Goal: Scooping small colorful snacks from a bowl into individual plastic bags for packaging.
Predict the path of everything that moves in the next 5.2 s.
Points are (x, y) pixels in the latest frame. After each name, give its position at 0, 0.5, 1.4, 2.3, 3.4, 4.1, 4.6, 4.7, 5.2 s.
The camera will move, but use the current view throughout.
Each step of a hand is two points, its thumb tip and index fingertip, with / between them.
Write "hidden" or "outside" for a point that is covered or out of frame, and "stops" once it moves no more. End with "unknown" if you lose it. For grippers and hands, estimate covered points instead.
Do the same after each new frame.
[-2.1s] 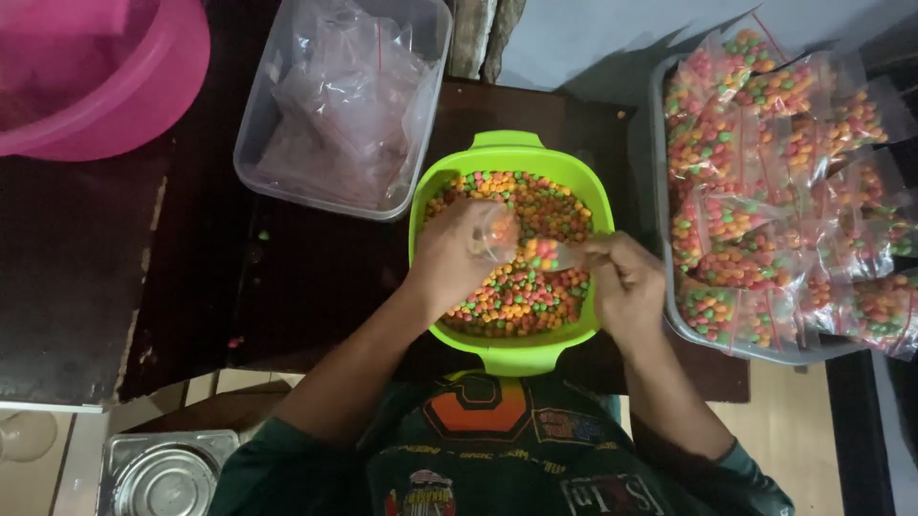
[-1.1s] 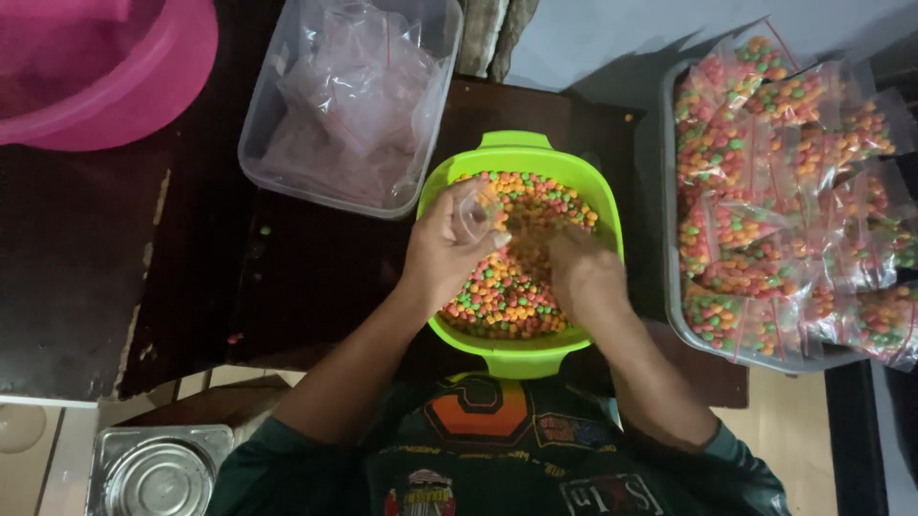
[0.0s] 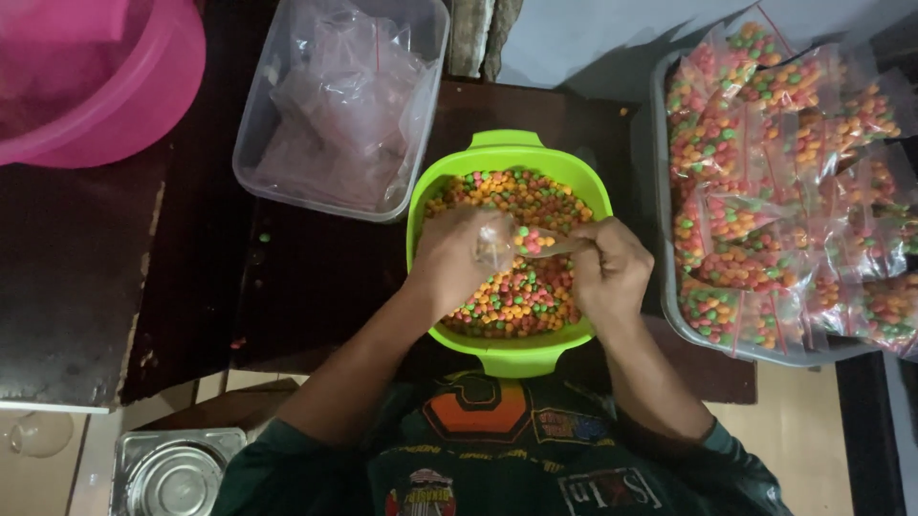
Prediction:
small clear zip bag: (495, 242) (501, 253) (451, 210) (510, 258) (489, 232) (470, 219) (501, 238) (507, 252) (498, 239)
clear plastic spoon: (552, 245) (539, 240) (507, 267) (532, 254) (559, 228) (519, 287) (557, 247) (558, 239) (571, 229)
left hand: (511, 265)/(503, 219) (520, 269)/(510, 228) (480, 226)/(470, 190) (528, 272)/(516, 230) (515, 245)/(501, 207) (503, 232)/(488, 201) (521, 273)/(508, 234) (528, 269)/(515, 222) (518, 258)/(507, 211)
right hand: (591, 234)/(571, 237) (577, 243)/(556, 248) (518, 264)/(511, 261) (552, 253)/(549, 262) (596, 236)/(573, 235) (527, 273)/(520, 278) (583, 236)/(566, 237) (589, 231)/(576, 232) (611, 236)/(599, 228)

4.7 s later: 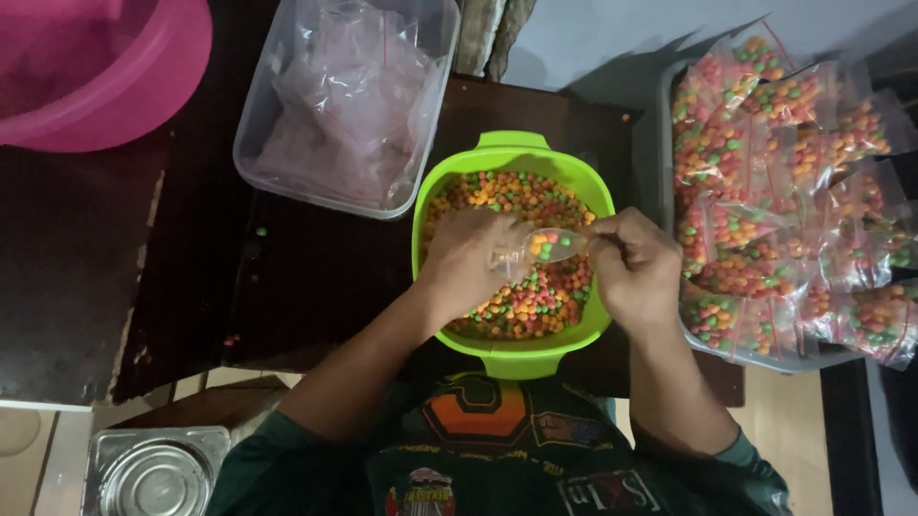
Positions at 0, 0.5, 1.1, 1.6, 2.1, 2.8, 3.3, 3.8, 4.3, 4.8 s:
small clear zip bag: (511, 254) (504, 240) (490, 224) (503, 242) (508, 262) (505, 263) (471, 216) (476, 222) (489, 226) (506, 251)
clear plastic spoon: (565, 242) (576, 232) (536, 293) (560, 271) hidden hidden (540, 245) (524, 279) (546, 277) (525, 245)
left hand: (531, 270)/(521, 223) (523, 260)/(513, 213) (516, 242)/(502, 200) (522, 257)/(511, 216) (529, 275)/(524, 229) (525, 287)/(530, 247) (493, 231)/(483, 183) (502, 245)/(494, 203) (509, 252)/(496, 202) (524, 260)/(521, 215)
right hand: (595, 235)/(583, 236) (616, 240)/(605, 232) (540, 281)/(540, 283) (576, 263)/(568, 260) (546, 258)/(533, 267) (536, 249)/(523, 265) (565, 261)/(554, 251) (542, 274)/(531, 274) (559, 266)/(544, 273) (533, 251)/(520, 256)

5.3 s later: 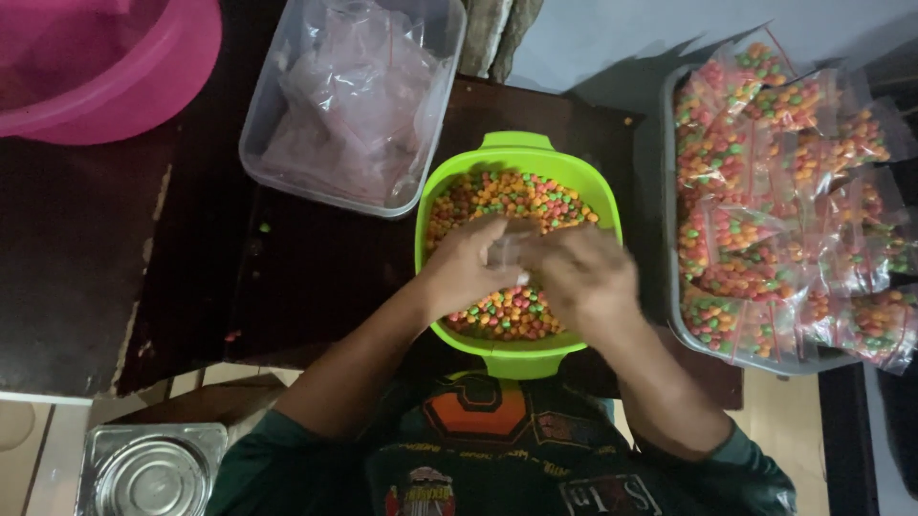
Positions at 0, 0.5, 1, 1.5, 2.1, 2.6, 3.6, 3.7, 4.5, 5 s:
small clear zip bag: (508, 252) (478, 221) (484, 220) (504, 238) (510, 250) (513, 256) (477, 213) (480, 216) (514, 257) (509, 252)
clear plastic spoon: (529, 256) (528, 267) (528, 278) (569, 257) (546, 244) (537, 249) (516, 283) (518, 285) (562, 247) (551, 240)
left hand: (532, 279)/(531, 230) (498, 222)/(493, 185) (507, 236)/(501, 199) (516, 255)/(511, 203) (531, 275)/(533, 230) (532, 277)/(535, 240) (501, 227)/(496, 188) (502, 231)/(493, 190) (533, 269)/(530, 224) (528, 272)/(530, 226)
right hand: (541, 250)/(528, 258) (524, 277)/(518, 280) (543, 273)/(532, 268) (604, 249)/(591, 252) (594, 251)/(575, 254) (550, 259)/(541, 271) (530, 277)/(526, 275) (537, 273)/(530, 272) (595, 244)/(579, 241) (602, 244)/(572, 242)

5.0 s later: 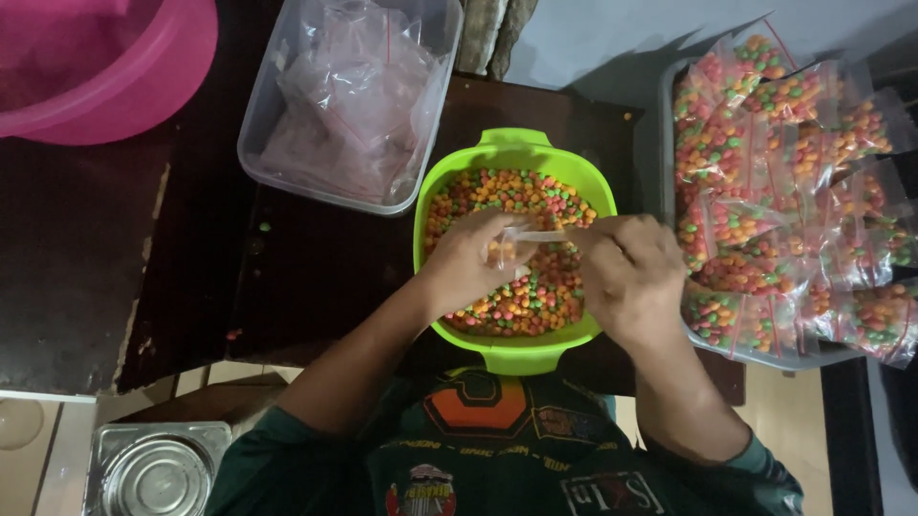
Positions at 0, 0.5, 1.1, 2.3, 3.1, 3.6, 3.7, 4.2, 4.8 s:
small clear zip bag: (506, 249) (510, 250) (480, 217) (506, 247) (470, 225) (468, 222) (468, 221) (503, 234) (510, 244)
clear plastic spoon: (548, 236) (530, 243) hidden (530, 239) (531, 247) (515, 291) (517, 288) (570, 253) (543, 231)
left hand: (526, 269)/(527, 223) (528, 271)/(530, 224) (501, 228)/(497, 194) (529, 267)/(528, 217) (479, 213)/(481, 177) (488, 220)/(484, 176) (491, 222)/(485, 179) (521, 256)/(515, 194) (520, 259)/(513, 203)
right hand: (599, 240)/(569, 239) (554, 253)/(532, 257) (528, 293)/(519, 296) (555, 245)/(535, 241) (558, 255)/(536, 250) (528, 279)/(521, 280) (531, 282)/(526, 277) (595, 247)/(582, 246) (577, 242)/(553, 235)

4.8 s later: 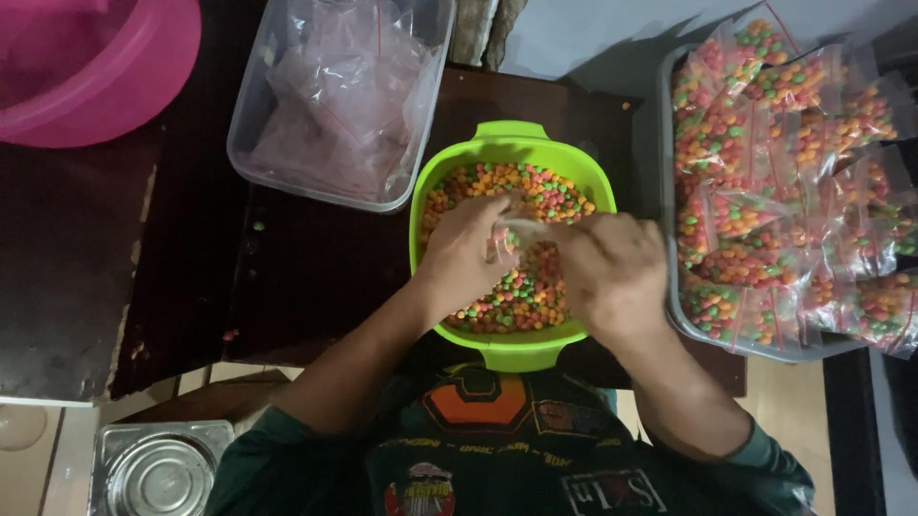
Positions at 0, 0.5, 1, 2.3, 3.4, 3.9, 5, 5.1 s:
small clear zip bag: (506, 242) (484, 218) (466, 212) (501, 237) (489, 237) (499, 233) (514, 262) (516, 267)
clear plastic spoon: (539, 229) (574, 229) (518, 291) (547, 223) (518, 304) (569, 257) hidden hidden
left hand: (517, 258)/(509, 200) (504, 240)/(489, 180) (488, 219)/(477, 169) (519, 254)/(509, 185) (499, 228)/(509, 197) (514, 250)/(511, 194) (527, 270)/(528, 238) (525, 257)/(528, 253)
right hand: (573, 239)/(549, 233) (614, 242)/(597, 234) (530, 287)/(518, 282) (601, 229)/(582, 238) (535, 297)/(524, 296) (593, 254)/(581, 253) (549, 248)/(540, 252) (543, 250)/(538, 256)

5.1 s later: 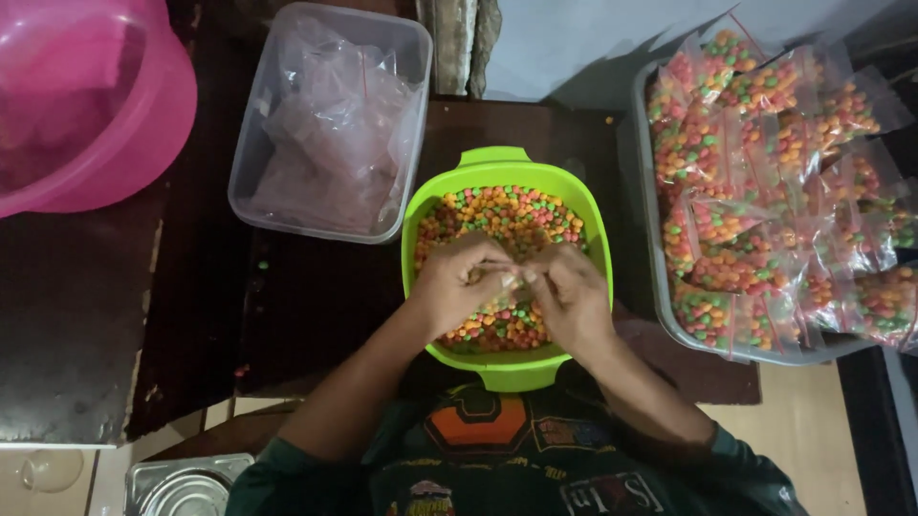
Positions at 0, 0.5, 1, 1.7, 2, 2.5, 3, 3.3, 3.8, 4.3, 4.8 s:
left hand: (512, 275)/(514, 271) (509, 274)/(508, 267) (501, 261)/(501, 265) (496, 261)/(497, 269) (498, 260)/(499, 268) (502, 264)/(502, 270) (496, 260)/(495, 268) (497, 263)/(494, 269) (494, 255)/(491, 264) (501, 264)/(496, 271) (504, 260)/(498, 261)
right hand: (530, 266)/(525, 273) (519, 272)/(522, 277) (526, 261)/(517, 263) (520, 266)/(509, 266) (521, 266)/(511, 260) (517, 268)/(511, 263) (525, 262)/(513, 258) (525, 264)/(520, 264) (527, 263)/(521, 263) (519, 272)/(514, 262) (521, 271)/(520, 275)

